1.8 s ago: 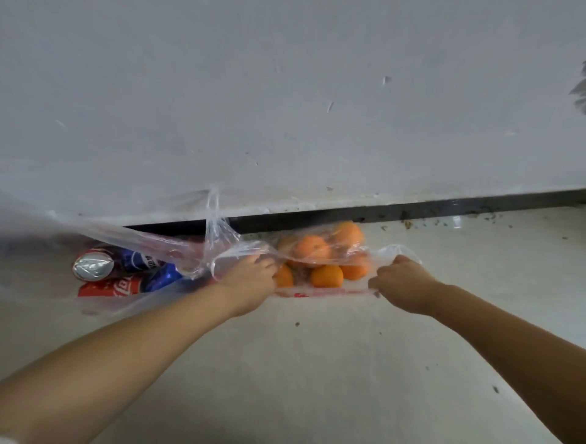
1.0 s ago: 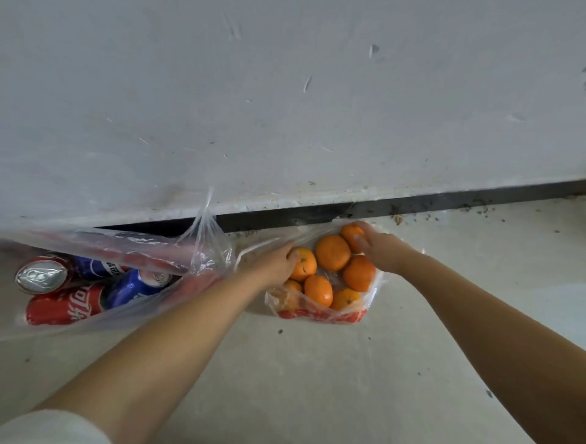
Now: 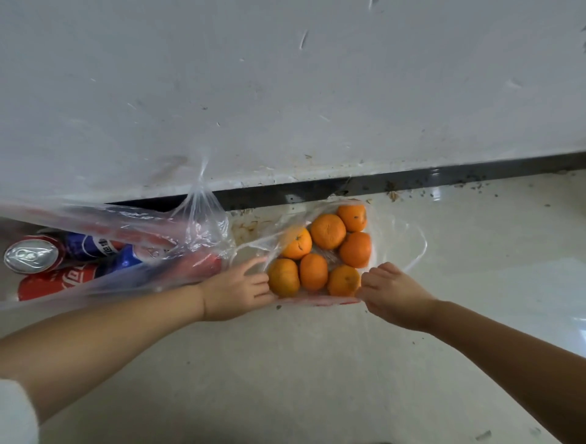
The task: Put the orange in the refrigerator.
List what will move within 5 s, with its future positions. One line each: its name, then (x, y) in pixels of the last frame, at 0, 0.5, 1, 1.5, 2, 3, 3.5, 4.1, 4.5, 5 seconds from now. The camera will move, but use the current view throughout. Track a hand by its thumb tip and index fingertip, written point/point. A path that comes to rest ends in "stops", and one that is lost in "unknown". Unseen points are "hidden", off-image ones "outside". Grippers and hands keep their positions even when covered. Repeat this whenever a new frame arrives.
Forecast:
orange: (284, 277) (284, 277) (284, 277) (284, 277) (254, 367) hidden hidden hidden hidden hidden
orange: (314, 272) (314, 272) (314, 272) (314, 272) (278, 298) hidden hidden hidden hidden hidden
left hand: (254, 286)/(262, 291) (276, 247)/(281, 245) (300, 228)/(293, 211) (280, 245)/(285, 231) (252, 375)/(264, 342) unknown
right hand: (374, 303)/(368, 299) (381, 224)/(380, 217) (342, 198)/(335, 204) (356, 223)/(353, 205) (294, 308)/(272, 298) unknown

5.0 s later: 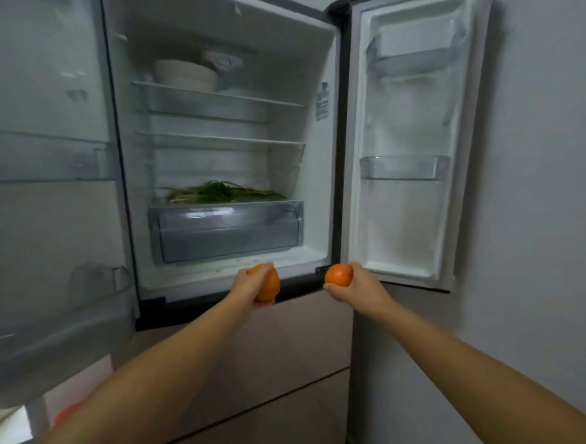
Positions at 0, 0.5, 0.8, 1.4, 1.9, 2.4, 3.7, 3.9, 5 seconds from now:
orange: (265, 283) (224, 227) (210, 217) (217, 217) (225, 234) (248, 186) (257, 242) (256, 235) hidden
orange: (339, 276) (272, 217) (258, 204) (273, 208) (291, 221) (282, 183) (276, 235) (274, 232) hidden
clear plastic fridge drawer: (229, 231) (229, 231) (235, 229) (242, 234) (248, 250) (255, 253) (255, 253) (255, 253) hidden
left hand: (272, 263)/(264, 270) (222, 211)/(223, 216) (208, 203)/(212, 208) (212, 202)/(218, 207) (221, 216)/(225, 222) (252, 166)/(252, 176) (268, 233)/(265, 223) (262, 228)/(262, 217) outside
right hand: (323, 285)/(336, 272) (269, 207)/(269, 209) (256, 194)/(255, 196) (274, 196)/(271, 200) (293, 206)/(286, 211) (277, 175)/(274, 175) (269, 233)/(269, 225) (272, 224)/(277, 220) outside

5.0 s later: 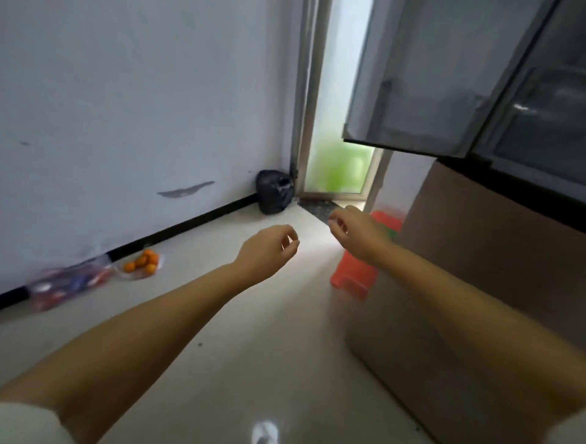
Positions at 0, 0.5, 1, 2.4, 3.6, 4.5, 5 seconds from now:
orange: (129, 267) (129, 267) (129, 267) (124, 262) (94, 183) (198, 206) (302, 265)
orange: (150, 269) (150, 269) (150, 269) (143, 266) (110, 169) (219, 231) (318, 356)
left hand: (297, 241)/(296, 241) (88, 273)/(91, 276) (90, 215)/(92, 217) (131, 264)/(132, 261) (97, 187)/(96, 180) (189, 218)/(216, 199) (286, 281)/(330, 260)
right hand: (329, 220)/(328, 219) (148, 253)/(154, 254) (141, 210)/(144, 215) (143, 266)/(143, 266) (111, 173)/(109, 166) (201, 231)/(225, 211) (283, 336)/(336, 324)

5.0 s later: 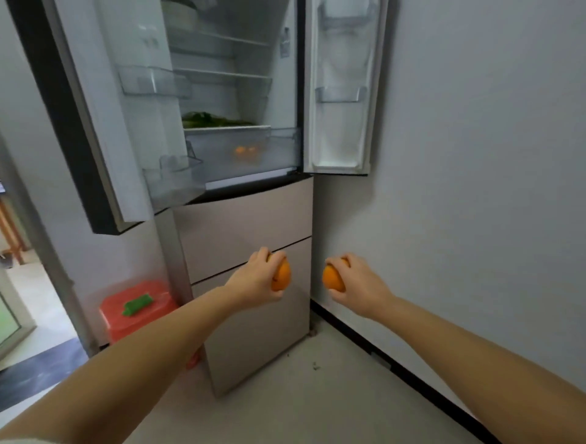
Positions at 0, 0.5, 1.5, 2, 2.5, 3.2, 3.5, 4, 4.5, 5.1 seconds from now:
orange: (280, 274) (282, 171) (214, 145) (214, 160) (213, 155) stops
orange: (333, 276) (308, 172) (235, 143) (223, 158) stops
left hand: (286, 289)/(287, 253) (288, 183)/(284, 161) (217, 149)/(215, 146) (215, 163)/(214, 157) (222, 143)/(215, 139) (232, 185)/(226, 184) (186, 317)/(172, 319) outside unknown
right hand: (326, 288)/(326, 257) (303, 180)/(303, 162) (237, 146)/(229, 144) (226, 160)/(222, 159) (232, 141)/(225, 139) (242, 175)/(231, 173) (192, 283)/(176, 284) outside outside unknown

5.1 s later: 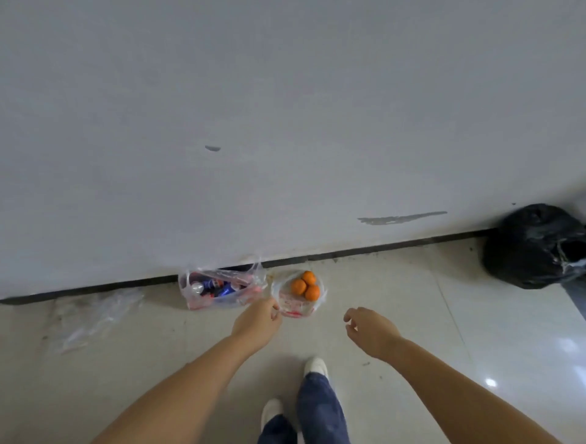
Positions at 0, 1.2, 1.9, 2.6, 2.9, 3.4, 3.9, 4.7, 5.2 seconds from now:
orange: (299, 287) (299, 291) (456, 375) hidden hidden hidden hidden hidden hidden
orange: (312, 293) (316, 288) outside hidden hidden hidden hidden hidden hidden
left hand: (279, 314)/(278, 311) (300, 300)/(300, 279) (451, 401)/(469, 346) unknown
right hand: (348, 323)/(344, 317) (311, 295)/(320, 277) outside/(581, 438) unknown

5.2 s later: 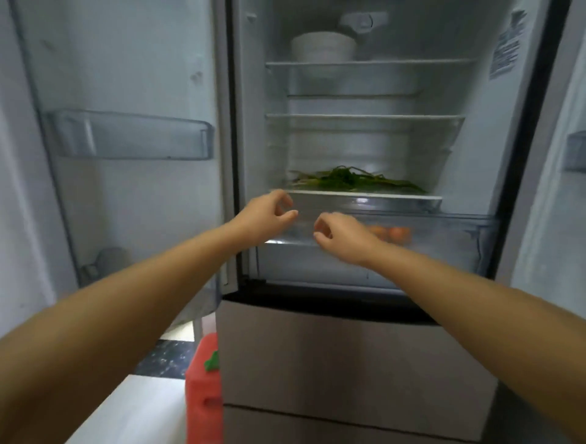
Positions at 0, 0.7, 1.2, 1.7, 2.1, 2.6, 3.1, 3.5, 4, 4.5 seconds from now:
left hand: (297, 211)/(293, 206) outside unknown
right hand: (313, 232)/(314, 229) outside unknown

